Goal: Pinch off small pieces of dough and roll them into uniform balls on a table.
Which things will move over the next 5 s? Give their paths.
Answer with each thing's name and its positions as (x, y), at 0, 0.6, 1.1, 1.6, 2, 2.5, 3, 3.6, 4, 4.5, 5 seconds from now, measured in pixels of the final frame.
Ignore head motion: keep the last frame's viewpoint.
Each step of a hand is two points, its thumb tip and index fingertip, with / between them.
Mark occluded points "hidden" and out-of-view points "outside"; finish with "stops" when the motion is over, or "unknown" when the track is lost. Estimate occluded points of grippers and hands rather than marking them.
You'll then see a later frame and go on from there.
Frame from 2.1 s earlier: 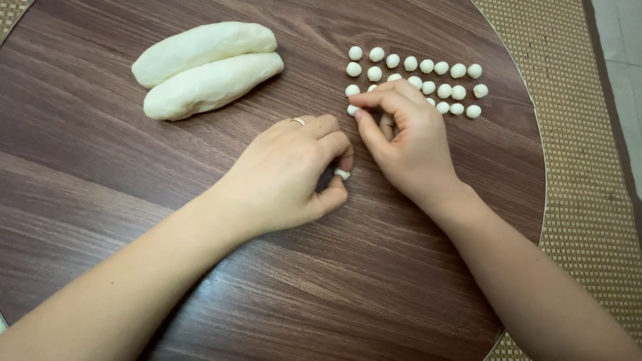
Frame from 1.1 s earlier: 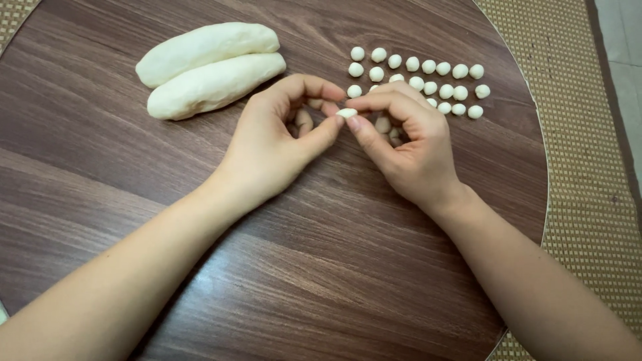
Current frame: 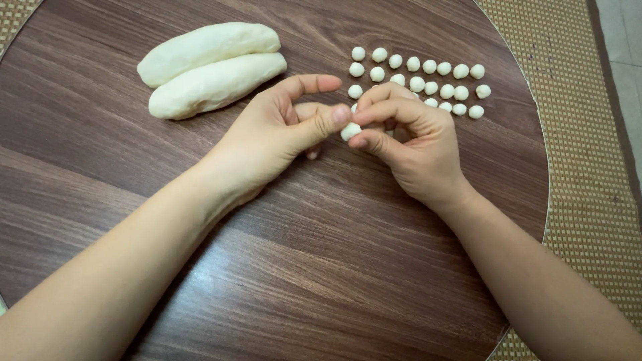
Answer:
small dough ball: (350, 131) (353, 114) (352, 128) (359, 113) (355, 113) (359, 136) (352, 108) (356, 112) (355, 114) (339, 106) (354, 116)
left hand: (345, 111)/(341, 85) (344, 112)/(348, 105) (342, 114)/(350, 105) (350, 115)/(357, 116) (345, 112)/(350, 108) (348, 120)/(361, 116) (350, 119)/(350, 103) (348, 118)/(352, 108) (345, 119)/(364, 119) (336, 113)/(346, 107) (346, 131)/(361, 123)
right hand: (353, 141)/(351, 125) (362, 123)/(352, 113) (360, 131)/(349, 108) (367, 122)/(363, 118) (365, 120)/(354, 114) (366, 137)/(350, 128) (366, 113)/(353, 108) (362, 123)/(357, 118) (357, 127)/(367, 121) (349, 132)/(353, 122) (354, 130)/(347, 107)

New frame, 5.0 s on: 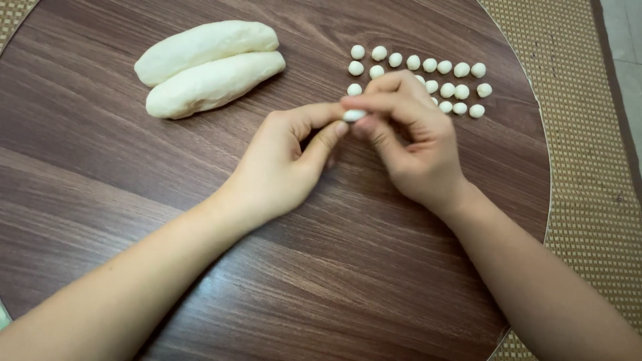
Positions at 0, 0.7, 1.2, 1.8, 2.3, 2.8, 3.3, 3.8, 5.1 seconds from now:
dough log: (215, 85) (215, 85) (215, 85) (215, 85) (215, 85) (215, 85) (221, 85) (219, 85) (326, 142)
small dough ball: (354, 115) (363, 124) (366, 123) (375, 108) stops
left hand: (347, 131)/(362, 123) (348, 123)/(361, 125) (354, 122)/(364, 122) (295, 79)/(309, 62) (280, 66)/(298, 49) (277, 98)/(241, 47) (275, 91)/(227, 44) (276, 88)/(236, 55) (283, 52)/(364, 87)
right hand: (354, 130)/(347, 107) (353, 134)/(356, 112) (363, 133)/(365, 115) (377, 114)/(367, 103) (382, 115)/(377, 84) (399, 91)/(393, 84) (391, 99)/(386, 93) (388, 99)/(381, 95) (395, 107)/(375, 89)

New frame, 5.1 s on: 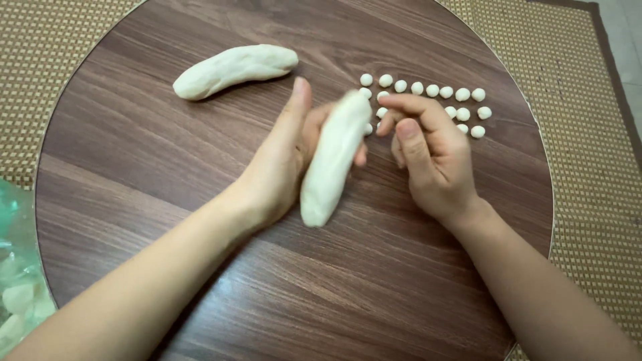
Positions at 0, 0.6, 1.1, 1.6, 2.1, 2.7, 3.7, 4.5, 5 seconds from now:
dough log: (335, 157) (310, 162) (314, 153) (314, 166) (312, 163) (315, 166) (311, 182) (318, 188) (318, 188)
small dough piece: hidden hidden hidden hidden (379, 129) (395, 108) (386, 118) (370, 160) (361, 138)
left hand: (298, 79)/(371, 108) (371, 158)/(333, 93) (355, 135)/(343, 131) (362, 159)/(364, 140) (356, 151)/(366, 137) (357, 161)/(358, 147) (389, 200)/(372, 147) (368, 172)/(362, 154) (348, 133)/(341, 104)
right hand: (401, 125)/(382, 109) (419, 118)/(388, 101) (358, 157)/(358, 111) (356, 159)/(350, 129) (368, 131)/(369, 129) (391, 109)/(395, 111) (381, 125)/(390, 116) (358, 161)/(373, 153) (371, 145)/(369, 136)

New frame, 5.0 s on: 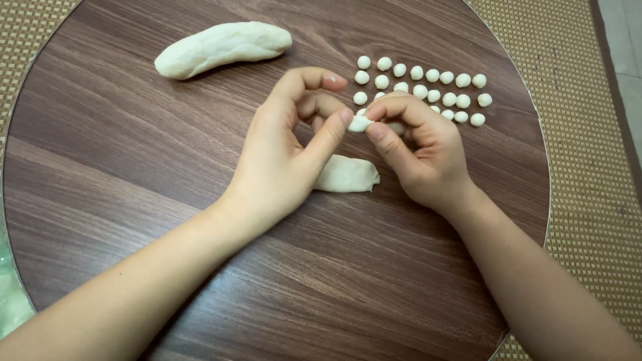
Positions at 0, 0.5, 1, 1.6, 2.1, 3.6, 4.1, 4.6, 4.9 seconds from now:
small dough piece: (360, 123) (374, 120) (370, 137) (368, 111) (369, 118) (358, 119) (372, 123) (367, 125) (387, 112)
left hand: (347, 118)/(341, 85) (365, 124)/(364, 86) (356, 123)/(362, 83) (359, 125)/(363, 101) (358, 122)/(361, 109) (356, 133)/(369, 123) (361, 128)/(369, 131) (356, 124)/(369, 125) (350, 134)/(368, 105)
right hand: (371, 132)/(369, 122) (387, 121)/(374, 122) (374, 152)/(363, 121) (378, 119)/(366, 111) (375, 129)/(368, 122) (366, 134)/(369, 93) (376, 134)/(363, 107) (362, 144)/(365, 107) (373, 126)/(379, 113)

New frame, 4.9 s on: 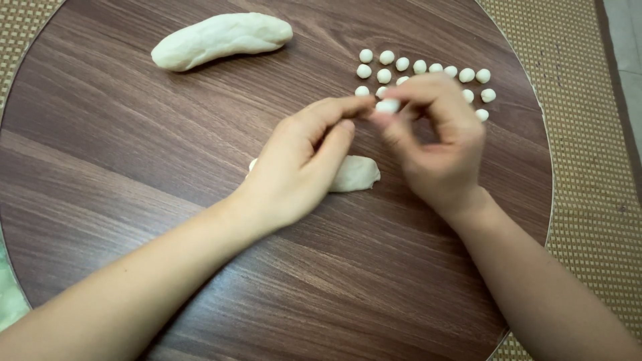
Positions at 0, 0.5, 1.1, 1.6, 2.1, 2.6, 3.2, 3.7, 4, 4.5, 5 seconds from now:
dough log: (316, 173) (316, 173) (316, 173) (316, 173) (327, 159) (332, 160) (332, 155) (333, 152) (336, 151) (324, 138) (319, 169)
small dough piece: (387, 106) (434, 68) (408, 112) stops
small dough piece: hidden hidden hidden hidden hidden hidden (417, 121) (442, 100) (438, 105) (436, 113) (454, 96)
left hand: (350, 128)/(369, 99) (377, 157)/(364, 144) (393, 180)/(368, 170) (383, 195)/(385, 141) (377, 154)/(372, 111) (381, 170)/(390, 109) (384, 157)/(395, 141) (389, 158)/(387, 143) (352, 105)/(369, 155) (350, 100)/(362, 117) (384, 184)/(370, 169)
right hand: (373, 121)/(379, 108) (451, 61)/(443, 51) (409, 120)/(408, 106) (409, 116)/(417, 113) (442, 112)/(435, 107) (375, 175)/(373, 144) (409, 132)/(408, 133) (438, 101)/(433, 94) (436, 101)/(454, 75) (434, 117)/(444, 114) (454, 99)/(465, 97)

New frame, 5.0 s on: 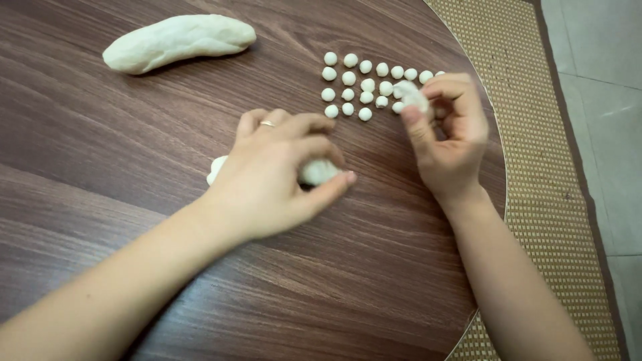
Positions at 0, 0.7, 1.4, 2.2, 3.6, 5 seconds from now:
small dough piece: (411, 96) (366, 156) (350, 160) (358, 136) (350, 136) (350, 162)
left hand: (346, 185)/(331, 169) (355, 172)/(353, 162) (348, 168)/(343, 137) (346, 160)/(354, 134) (341, 146)/(342, 127) (342, 147)/(344, 111)
right hand: (411, 99)/(422, 97) (363, 168)/(375, 147) (350, 170)/(362, 158) (369, 139)/(368, 108) (356, 151)/(363, 153) (353, 171)/(345, 147)

